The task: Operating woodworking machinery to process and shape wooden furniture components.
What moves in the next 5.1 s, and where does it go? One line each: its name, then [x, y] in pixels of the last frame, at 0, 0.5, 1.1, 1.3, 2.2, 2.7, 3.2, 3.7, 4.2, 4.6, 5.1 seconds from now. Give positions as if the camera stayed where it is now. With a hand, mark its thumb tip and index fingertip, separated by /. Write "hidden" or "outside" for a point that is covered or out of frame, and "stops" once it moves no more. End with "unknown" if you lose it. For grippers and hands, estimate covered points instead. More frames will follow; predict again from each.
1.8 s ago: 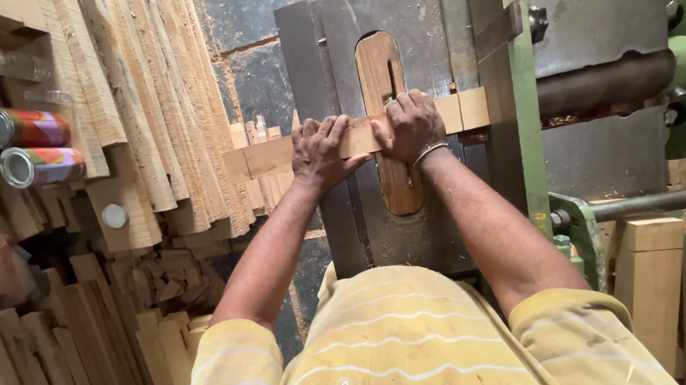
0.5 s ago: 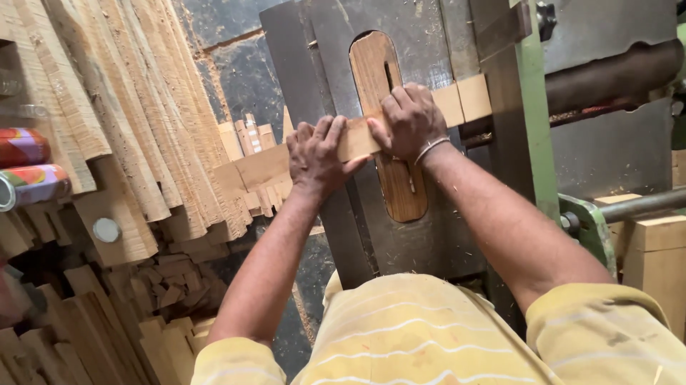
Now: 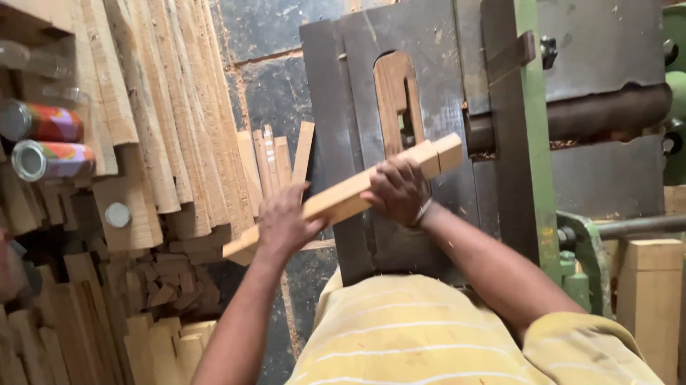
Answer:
mortised wooden rail: [345, 197] [346, 226] [340, 243] [344, 250] [283, 243] [258, 243] [247, 148] stops
mortised wooden rail with several saw kerfs: [652, 303] [652, 303] [652, 303] [652, 303] [652, 303] [652, 303] [652, 303] [681, 377] [479, 356] [364, 206] [389, 280]
left hand: [333, 219]/[312, 195] [325, 266]/[304, 249] [306, 271]/[320, 276] [311, 280]/[329, 297] [268, 278]/[288, 277] [255, 274]/[251, 272] [252, 242]/[246, 237] [276, 225]/[270, 221] [398, 309]/[424, 302] [329, 225]/[322, 206] [345, 285]/[351, 251]
right hand: [361, 194]/[374, 178] [367, 244]/[378, 232] [395, 283]/[396, 270] [478, 296]/[481, 289] [546, 295]/[542, 289] unknown

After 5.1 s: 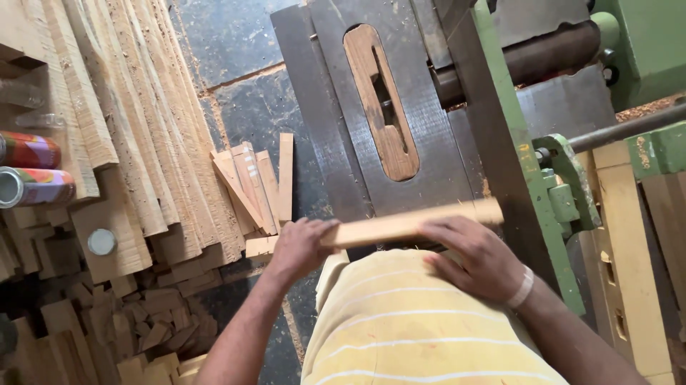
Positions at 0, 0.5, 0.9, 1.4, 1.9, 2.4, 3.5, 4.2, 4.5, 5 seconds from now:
mortised wooden rail with several saw kerfs: [375, 228] [356, 182] [350, 131] [345, 117] [343, 112] [341, 106] [361, 131] [352, 108] [349, 104] [349, 128]
left hand: [338, 259]/[338, 226] [359, 208]/[339, 168] [356, 158]/[335, 123] [351, 143]/[329, 107] [349, 138]/[326, 102] [346, 131]/[323, 96] [368, 156]/[344, 122] [358, 127]/[333, 94] [356, 123]/[330, 89] [357, 157]/[326, 127]
right hand: [426, 261]/[424, 230] [371, 169]/[376, 160] [363, 117]/[374, 113] [358, 103]/[371, 98] [357, 96]/[369, 93] [354, 85]/[364, 82] [370, 121]/[382, 111] [361, 90]/[375, 83] [357, 84]/[372, 77] [355, 117]/[364, 106]

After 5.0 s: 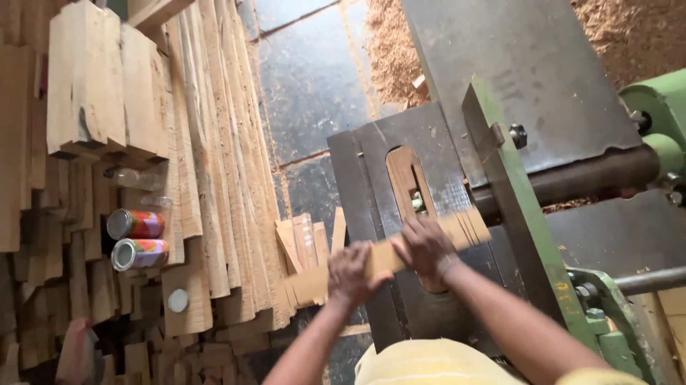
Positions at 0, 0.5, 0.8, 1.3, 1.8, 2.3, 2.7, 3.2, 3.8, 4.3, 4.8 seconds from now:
mortised wooden rail with several saw kerfs: [386, 257] [385, 229] [378, 213] [348, 218] [384, 277] [388, 241] [387, 231] [385, 223] [382, 216] [377, 218] [403, 243]
left hand: [395, 278]/[368, 244] [396, 247]/[374, 215] [390, 230]/[367, 203] [367, 219]/[318, 207] [389, 301]/[378, 256] [393, 261]/[382, 226] [392, 252]/[379, 217] [390, 244]/[376, 209] [387, 237]/[372, 203] [387, 237]/[363, 205] [412, 263]/[390, 228]
right hand: [395, 244]/[405, 233] [400, 215]/[412, 209] [390, 192]/[400, 185] [356, 273]/[367, 227] [401, 277]/[408, 260] [405, 225]/[414, 222] [402, 215]/[412, 211] [400, 207]/[410, 204] [395, 198]/[405, 195] [387, 201]/[395, 199] [418, 227]/[427, 226]

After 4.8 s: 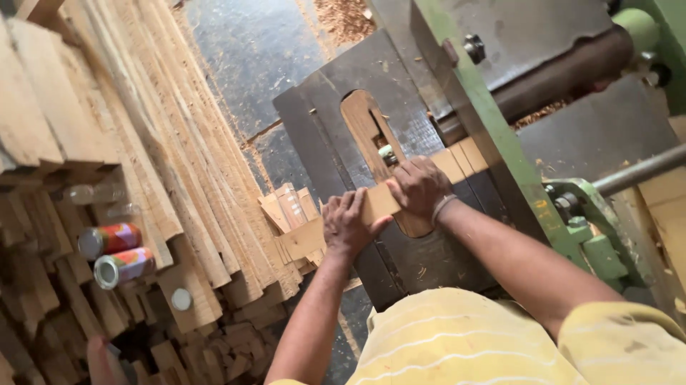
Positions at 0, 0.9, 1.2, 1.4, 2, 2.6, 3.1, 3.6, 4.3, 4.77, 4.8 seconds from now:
mortised wooden rail with several saw kerfs: [377, 202] [358, 166] [349, 166] [365, 212] [366, 174] [347, 209] [370, 330] [377, 345] [386, 335] stops
left hand: [392, 220]/[361, 189] [370, 186]/[342, 157] [365, 182]/[332, 159] [379, 227]/[345, 199] [378, 197]/[350, 166] [358, 229]/[332, 197] [373, 354]/[369, 316] [382, 374]/[369, 327] [370, 330]/[388, 318] [371, 325]/[390, 323] [371, 324]/[390, 323]
right hand: [389, 183]/[399, 179] [365, 146]/[374, 143] [354, 143]/[363, 139] [372, 191]/[379, 184] [374, 153]/[384, 148] [345, 187]/[351, 179] [376, 337]/[357, 316] [384, 350]/[363, 332] [366, 336]/[385, 313] [360, 328]/[383, 306] [360, 328]/[383, 305]

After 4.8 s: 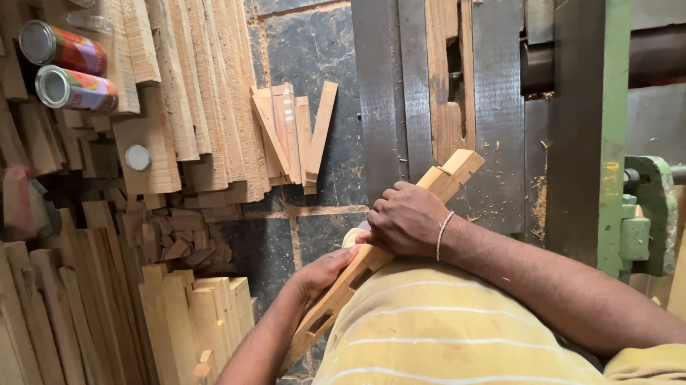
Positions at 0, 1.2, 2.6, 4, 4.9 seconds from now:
mortised wooden rail with several saw kerfs: [373, 257] [326, 309] [331, 280] [321, 253] [252, 128]
left hand: [355, 249]/[371, 255] [334, 311]/[341, 295] [347, 253]/[330, 268] [328, 242]/[319, 245] [385, 153]/[379, 153]
right hand: [360, 240]/[391, 225] [502, 306]/[527, 285] [527, 233]/[485, 246] [567, 195]/[550, 194] unknown

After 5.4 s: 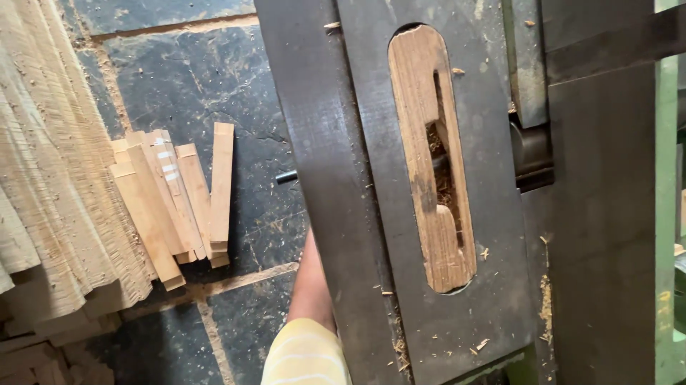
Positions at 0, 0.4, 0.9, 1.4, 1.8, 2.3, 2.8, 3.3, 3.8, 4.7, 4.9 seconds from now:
mortised wooden rail with scribed ends: hidden hidden [595, 325] outside outside [388, 361] [400, 317] [382, 233] [377, 205] [372, 193] [380, 212]
left hand: [322, 221]/[316, 222] [287, 258]/[282, 261] [196, 361]/[191, 356] outside/[477, 351] [327, 332]/[330, 314] [192, 335]/[180, 305] [394, 318]/[362, 264] [372, 246]/[335, 190] [367, 225]/[323, 166] [366, 216]/[320, 157] [371, 229]/[323, 177]

